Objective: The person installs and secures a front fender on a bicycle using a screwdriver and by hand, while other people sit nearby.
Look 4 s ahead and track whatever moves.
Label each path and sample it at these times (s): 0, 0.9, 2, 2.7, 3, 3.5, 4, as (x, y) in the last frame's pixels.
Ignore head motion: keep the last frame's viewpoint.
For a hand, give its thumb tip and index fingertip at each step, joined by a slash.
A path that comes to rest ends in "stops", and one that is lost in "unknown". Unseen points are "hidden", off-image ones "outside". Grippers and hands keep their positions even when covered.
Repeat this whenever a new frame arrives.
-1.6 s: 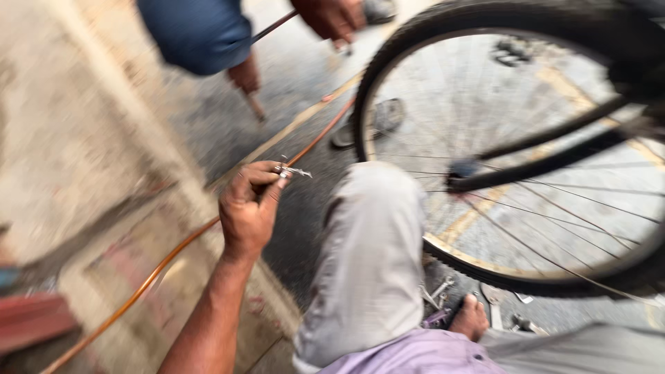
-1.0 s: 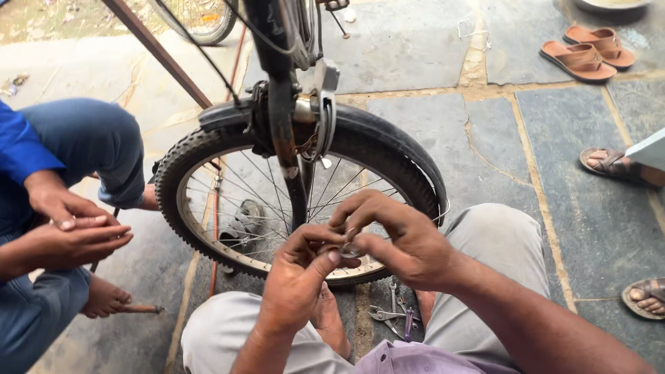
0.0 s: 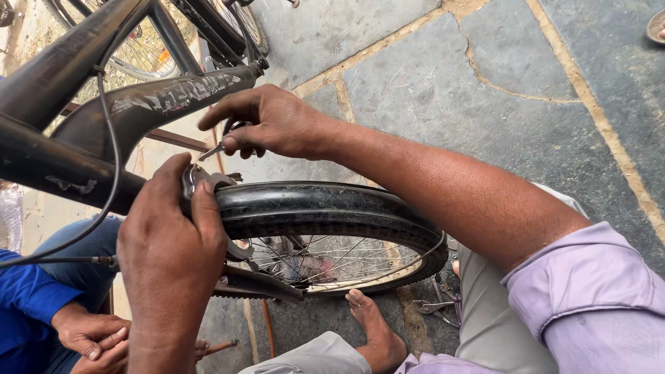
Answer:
small keys on a ring: (220, 144) (215, 159) (211, 161) (210, 173) (192, 185) (206, 181) hidden
silver ring lock: (208, 197) (216, 206) (207, 216) (202, 227) (176, 269) (199, 235) (222, 207)
left hand: (202, 183)/(182, 161) (233, 208)/(192, 171) (229, 212)/(186, 179) (220, 224)/(193, 185) (202, 262)/(171, 221) (224, 231)/(178, 203) (249, 247)/(201, 179)
right hand: (226, 139)/(212, 133) (221, 159)/(210, 156) (221, 163)/(209, 155) (211, 172)/(204, 168) (201, 194)/(196, 192) (204, 175)/(169, 149) (195, 172)/(188, 168)

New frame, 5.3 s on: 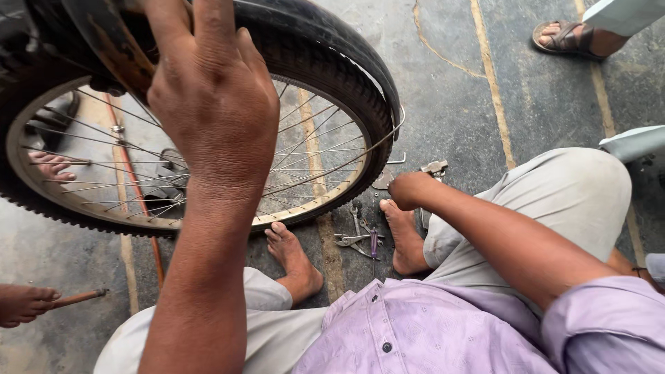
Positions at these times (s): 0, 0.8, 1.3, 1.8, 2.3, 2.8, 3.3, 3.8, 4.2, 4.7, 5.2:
metal pliers: (351, 242) (333, 210) (373, 83) outside outside outside outside (239, 9) (223, 7) (233, 18) (216, 18)
black bicycle: (120, 52) outside outside outside (37, 5) (30, 10) (50, 10) (50, 6) (53, 10) (61, 10) outside
left hand: (237, 40)/outside (240, 36)/(220, 2) (231, 22)/(220, 17) (222, 10)/(169, 4) (214, 15)/(155, 8) (208, 21)/(153, 3) (220, 22)/outside (202, 23)/(149, 4) (202, 34)/outside (191, 31)/outside (180, 23)/outside
right hand: (400, 201)/(399, 197) (342, 213)/(329, 204) (386, 125)/(389, 128) outside outside outside (303, 1)/outside (291, 42)/(291, 40) (254, 35)/(274, 31) (257, 51)/(295, 56) (240, 58)/(270, 64)

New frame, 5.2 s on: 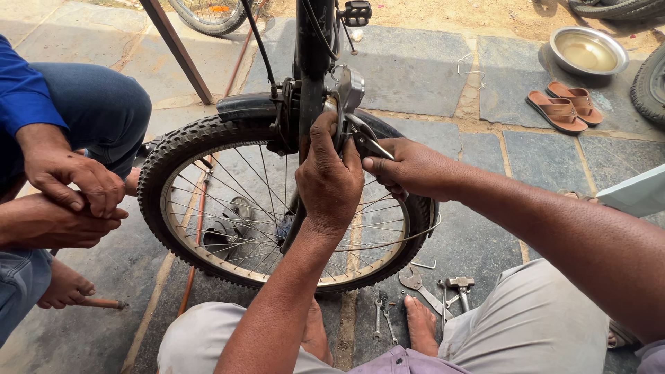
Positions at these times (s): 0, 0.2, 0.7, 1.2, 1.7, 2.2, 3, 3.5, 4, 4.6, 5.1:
metal pliers: (367, 140) (372, 142) (375, 145) (367, 133) (382, 126) (414, 192) (376, 181) (358, 181) (389, 136) (371, 125) (355, 130)
silver ring lock: (347, 99) (350, 98) (350, 100) (345, 97) (353, 103) (365, 104) (365, 104) (365, 104) (365, 104) (346, 95) (345, 95)
black bicycle: (310, 109) (311, 110) (311, 113) (313, 110) (319, 108) (327, 113) (323, 114) (324, 117) (321, 112) (316, 106) (312, 103)
left hand: (349, 137)/(332, 113) (351, 136)/(339, 122) (349, 137)/(334, 115) (353, 135)/(337, 116) (358, 140)/(337, 110) (335, 176)/(308, 161) (347, 163)/(339, 164) (337, 162)/(331, 157) (334, 153)/(314, 133) (326, 144)/(309, 132) (316, 137)/(302, 143)
right hand: (364, 162)/(372, 171) (371, 160)/(368, 159) (371, 161)/(370, 162) (369, 160)/(368, 156) (405, 149)/(403, 137) (418, 210)/(405, 207) (385, 187)/(351, 183) (361, 194)/(336, 196) (355, 154)/(359, 133) (329, 141)/(342, 128) (310, 154)/(327, 133)

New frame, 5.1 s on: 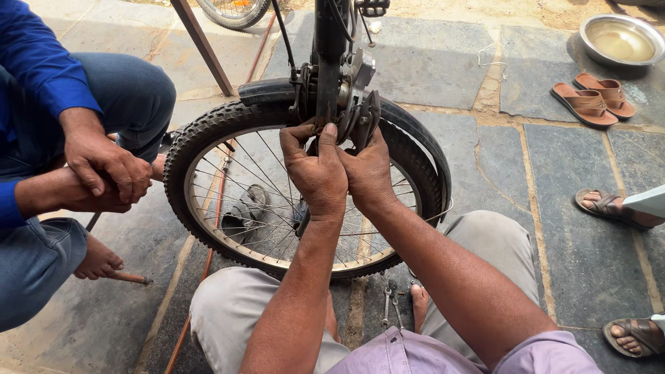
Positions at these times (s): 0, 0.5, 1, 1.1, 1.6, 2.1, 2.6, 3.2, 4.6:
metal pliers: (368, 121) (373, 118) (366, 120) (363, 120) (394, 231) (455, 268) (357, 186) (344, 166) (339, 135)
black bicycle: (326, 96) (331, 99) (327, 97) (324, 97) (317, 121) (333, 177) (333, 105) (340, 93) (337, 92)
left hand: (330, 127)/(318, 134) (349, 133)/(317, 131) (340, 131)/(322, 112) (337, 132)/(319, 113) (326, 136)/(316, 127) (327, 137)/(319, 143) (322, 135)/(327, 110) (339, 142)/(335, 103) (352, 137)/(328, 105)
right hand: (325, 144)/(341, 124) (327, 144)/(343, 126) (349, 150)/(352, 117) (351, 149)/(352, 114) (398, 244)/(391, 234) (454, 291)/(452, 288) (357, 206)/(347, 193) (338, 181)/(332, 177) (328, 185)/(331, 196)

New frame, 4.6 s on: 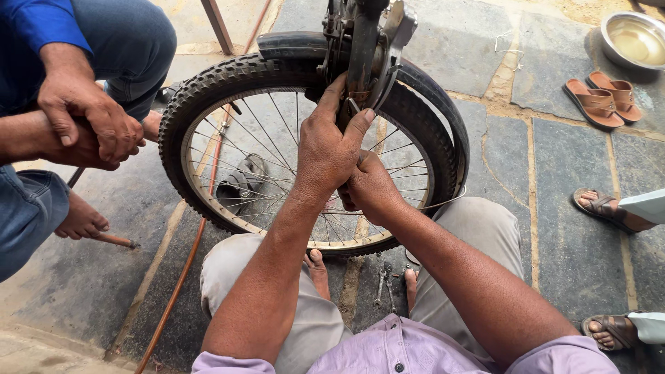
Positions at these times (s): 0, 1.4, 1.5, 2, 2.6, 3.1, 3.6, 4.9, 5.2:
metal pliers: (354, 110) (357, 127) (358, 130) (357, 114) (354, 109) (354, 131) (351, 112) (420, 9) (412, 3)
left hand: (372, 112)/(349, 73) (376, 116)/(353, 83) (375, 114)/(351, 81) (374, 114)/(347, 75) (369, 112)/(349, 72) (371, 113)/(345, 96) (374, 108)/(340, 98) (344, 94)/(339, 99) (344, 91)/(336, 97)
right hand: (336, 163)/(339, 176) (344, 142)/(339, 167) (348, 141)/(347, 169) (333, 168)/(333, 165) (330, 159)/(331, 177) (340, 150)/(327, 166) (332, 159)/(343, 179) (392, 54)/(405, 29) (389, 42)/(390, 36)

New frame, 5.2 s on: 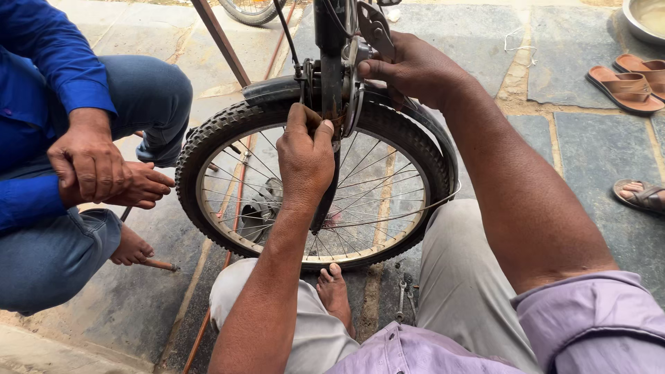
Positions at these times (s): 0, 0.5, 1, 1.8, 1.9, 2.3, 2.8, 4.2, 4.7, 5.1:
metal pliers: (375, 31) (372, 31) (364, 35) (389, 108) (413, 110) (405, 130) (377, 54) (354, 81) (373, 74) (440, 119)
silver ring lock: (353, 77) (354, 79) (347, 90) (345, 72) stops
black bicycle: (330, 88) (332, 90) (325, 90) (301, 94) (301, 85) (283, 102) (286, 100) (301, 93) (309, 90) (312, 88)
left hand: (327, 119)/(320, 125) (329, 123)/(322, 128) (312, 118)/(311, 122) (292, 121)/(287, 127) (278, 128)/(275, 135) (258, 128)/(262, 129) (268, 125)/(270, 121) (273, 126)/(276, 112) (292, 119)/(295, 114) (313, 127)/(301, 113)
right hand: (357, 71)/(365, 61) (360, 66)/(357, 48) (352, 70)/(362, 48) (394, 125)/(389, 127) (409, 130)/(401, 130) (419, 146)/(415, 150) (401, 73)/(396, 58) (359, 119)/(346, 97) (367, 100)/(365, 79) (421, 130)/(435, 107)

